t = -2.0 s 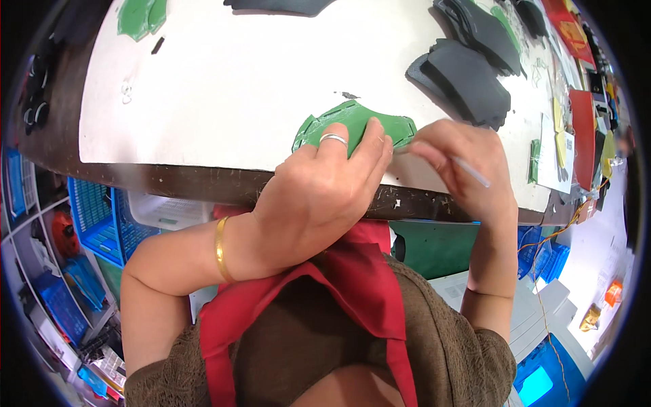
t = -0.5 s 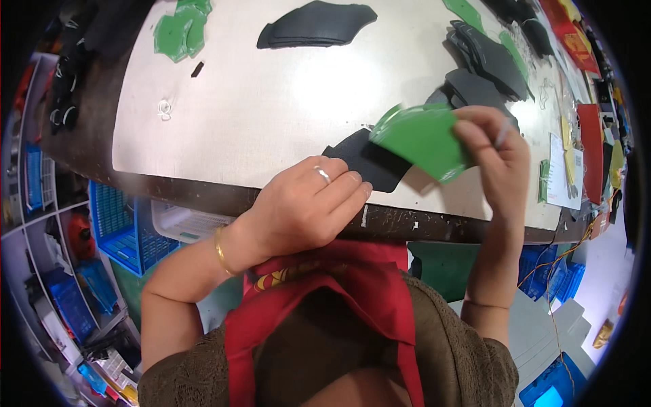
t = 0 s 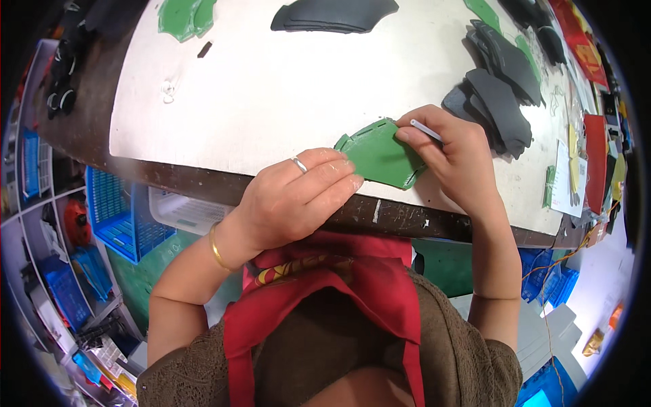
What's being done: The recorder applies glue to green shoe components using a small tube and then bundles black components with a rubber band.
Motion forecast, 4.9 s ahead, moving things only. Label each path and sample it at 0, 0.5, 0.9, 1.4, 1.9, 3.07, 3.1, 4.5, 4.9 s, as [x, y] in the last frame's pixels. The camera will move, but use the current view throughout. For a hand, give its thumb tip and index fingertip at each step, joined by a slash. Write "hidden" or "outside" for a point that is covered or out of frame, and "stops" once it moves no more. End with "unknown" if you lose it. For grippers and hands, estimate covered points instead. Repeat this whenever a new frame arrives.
green plastic template: [380, 155] [384, 151] [381, 150] [376, 147] [381, 142] [383, 141] [382, 139] [446, 125] [515, 123]
thin translucent tube pen: [426, 130] [444, 118] [471, 125] [429, 115] [471, 113] [477, 135] [484, 135] hidden [562, 155]
black shoe piece: [336, 11] [336, 11] [336, 11] [336, 11] [336, 11] [336, 11] [336, 11] [336, 11] [345, 43]
left hand: [338, 194]/[353, 178] [340, 186]/[361, 166] [364, 204]/[383, 171] [376, 193]/[392, 166] [370, 184]/[391, 158] [380, 180]/[406, 148] [379, 179]/[404, 148] [376, 141]/[388, 124] [300, 68]/[314, 53]
right hand: [404, 133]/[405, 126] [429, 138]/[431, 124] [421, 119]/[413, 124] [386, 118]/[404, 116] [444, 104]/[433, 120] [449, 112]/[442, 123] [452, 122]/[447, 131] [478, 124]/[475, 118] [541, 132]/[533, 123]

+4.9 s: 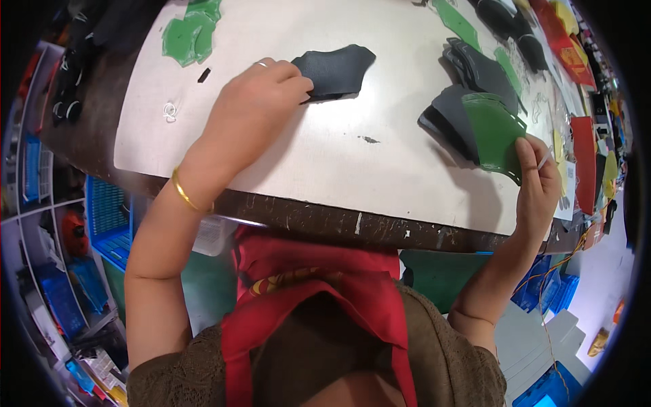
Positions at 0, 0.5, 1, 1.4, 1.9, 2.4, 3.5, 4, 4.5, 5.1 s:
green plastic template: [494, 134] [383, 177] [368, 173] [374, 171] [362, 167] [370, 168] [370, 159] [446, 122] [461, 120] [396, 163]
thin translucent tube pen: [543, 160] [442, 153] [402, 146] [425, 133] [430, 140] [410, 132] [460, 168] [509, 127] [525, 139] [465, 142]
black shoe piece: [328, 71] [344, 163] hidden hidden hidden hidden hidden hidden hidden [467, 116]
black shoe piece: hidden [320, 76] [320, 76] [320, 76] [320, 76] [320, 76] [320, 76] [320, 76] [326, 85] [359, 184]
left hand: [290, 94]/[301, 80] [323, 208]/[334, 196] [332, 210]/[347, 191] [336, 205]/[363, 182] [362, 224]/[371, 189] [369, 221]/[380, 194] [363, 194]/[382, 168] [335, 135]/[342, 122] [293, 112]/[298, 101] [325, 207]/[339, 193]
right hand: [520, 139]/[512, 132] [405, 154]/[404, 146] [385, 151]/[391, 144] [412, 158]/[416, 142] [378, 149]/[384, 152] [378, 132]/[392, 134] [416, 145]/[425, 143] [472, 128]/[468, 124] [497, 121]/[490, 116] [430, 144]/[425, 138]

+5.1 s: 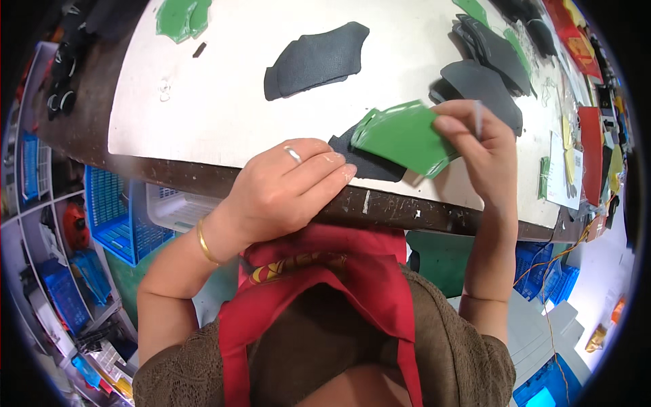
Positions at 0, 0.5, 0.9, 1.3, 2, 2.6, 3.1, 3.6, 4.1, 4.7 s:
green plastic template: [405, 139] [373, 153] [376, 148] [373, 147] [374, 144] [372, 140] [381, 140] [516, 88] [394, 153] [380, 154]
thin translucent tube pen: [477, 120] [414, 121] [432, 109] [459, 111] [480, 114] [470, 141] [429, 95] [447, 111] [463, 128] [430, 128]
black shoe piece: [366, 161] hidden hidden hidden hidden hidden hidden hidden [486, 91] [486, 91]
black shoe piece: [319, 58] [319, 58] [319, 58] [319, 58] [319, 58] [319, 58] [319, 58] [321, 60] [347, 160] hidden
left hand: [329, 186]/[344, 171] [331, 192]/[348, 174] [333, 185]/[360, 160] [359, 201]/[373, 168] [369, 188]/[383, 164] [370, 177]/[392, 147] [365, 179]/[382, 160] [290, 94]/[301, 74] [330, 190]/[344, 175] [335, 188]/[353, 168]
right hand: [441, 120]/[434, 114] [397, 127]/[398, 121] [417, 132]/[420, 118] [410, 112]/[403, 113] [420, 113]/[435, 120] [426, 131]/[440, 127] [419, 106]/[423, 107] [541, 100]/[535, 94] [426, 125]/[421, 123] [415, 135]/[416, 128]

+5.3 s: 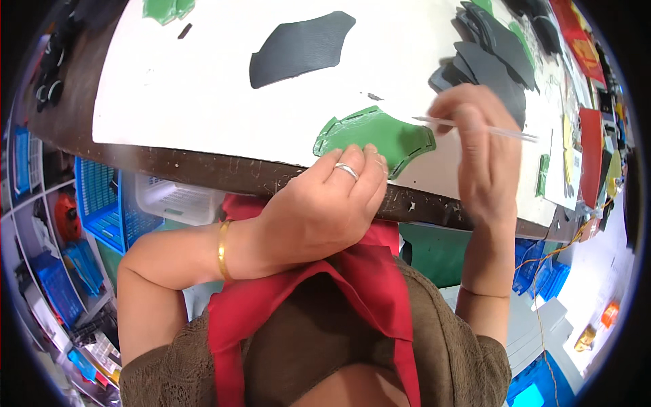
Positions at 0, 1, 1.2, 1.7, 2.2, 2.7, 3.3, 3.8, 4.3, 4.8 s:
green plastic template: [374, 137] [373, 128] [371, 128] [374, 128] [495, 81] [377, 141] [371, 138] [372, 135] [360, 137] [369, 129]
thin translucent tube pen: [478, 127] [464, 182] [476, 176] [493, 142] [559, 112] [440, 119] [431, 101] [501, 115] [382, 96] [471, 159]
black shoe piece: [302, 49] [302, 49] [302, 49] [302, 49] [316, 41] [329, 128] hidden hidden hidden hidden
left hand: [354, 193]/[375, 161] [367, 170]/[389, 143] [368, 168]/[395, 139] [370, 168]/[396, 142] [306, 108]/[319, 84] [319, 183]/[337, 167] [318, 176]/[339, 155] [347, 191]/[368, 157] [364, 195]/[374, 161] [365, 173]/[384, 149]
right hand: [439, 105]/[432, 109] [415, 176]/[425, 170] [421, 160]/[439, 153] [444, 112]/[447, 106] [516, 91]/[514, 88] [402, 114]/[403, 111] [410, 116]/[411, 98] [457, 92]/[455, 92] [340, 105]/[359, 101] [431, 155]/[433, 154]

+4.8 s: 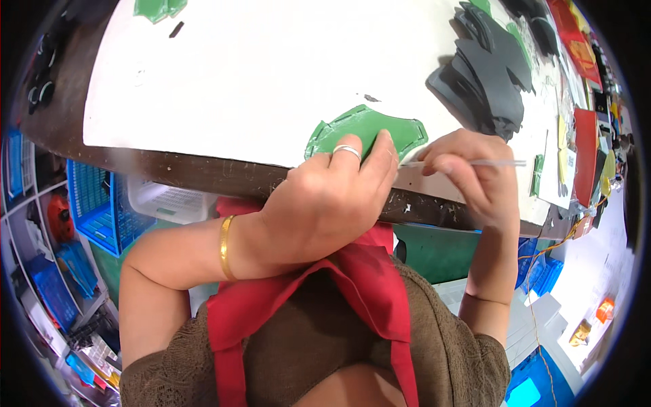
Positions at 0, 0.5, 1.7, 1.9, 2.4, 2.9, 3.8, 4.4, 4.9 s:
green plastic template: [364, 130] [363, 133] [542, 90] [530, 110] stops
thin translucent tube pen: [468, 163] [470, 139] hidden hidden [469, 111] hidden hidden [457, 79] [446, 71]
stack of black shoe pieces: [480, 90] [480, 90] [480, 90] [492, 105] [447, 132] [451, 153] [389, 29] [417, 24] [428, 50]
stack of black shoe pieces: [494, 39] [494, 39] [494, 39] [494, 39] [494, 39] [483, 48] [494, 53] hidden hidden
left hand: [360, 176]/[379, 151] [360, 172]/[382, 143] [418, 139]/[437, 132] [459, 109]/[492, 99] [427, 147]/[459, 140] [427, 175]/[450, 135] [376, 91]/[388, 31] [427, 65]/outside [403, 95]/outside
right hand: [428, 159]/[429, 157] [422, 125]/[439, 125] [553, 95]/[542, 94] [540, 108]/[535, 113] [461, 147]/[460, 128] [498, 40]/[499, 42] [480, 89]/[508, 66] [449, 78]/[428, 55] [498, 49]/[472, 24]

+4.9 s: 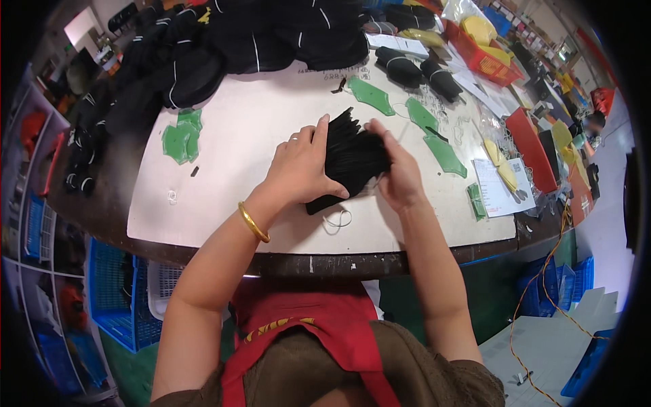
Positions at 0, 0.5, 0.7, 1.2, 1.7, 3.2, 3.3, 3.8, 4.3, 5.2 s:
thin translucent tube pen: [361, 168] [350, 167] [346, 166] hidden hidden [342, 252] [339, 232] [341, 211] [280, 340] [354, 311]
stack of black shoe pieces: [351, 158] [345, 140] [339, 149] [339, 150] [328, 162] [233, 200] [239, 204] [290, 231] [286, 178] [314, 237]
white rubber band: [337, 218] [337, 218] [337, 218] [337, 218] [337, 218] [344, 213] [339, 208] [322, 204] [300, 198] [321, 279]
left hand: [340, 196]/[322, 116] [331, 178]/[334, 101] [334, 189]/[325, 107] [326, 179]/[320, 111] [314, 199]/[315, 116] [185, 187]/[229, 169] [188, 190]/[235, 172] [239, 226]/[290, 206] [277, 210]/[277, 154] [315, 231]/[345, 196]
right hand: [393, 131]/[376, 122] [371, 138]/[370, 106] [353, 159]/[345, 130] [365, 102]/[355, 100] [342, 112]/[324, 116] [359, 234]/[355, 224] [355, 221]/[355, 211] [320, 213]/[323, 206] [286, 291]/[288, 276] [339, 296]/[370, 284]

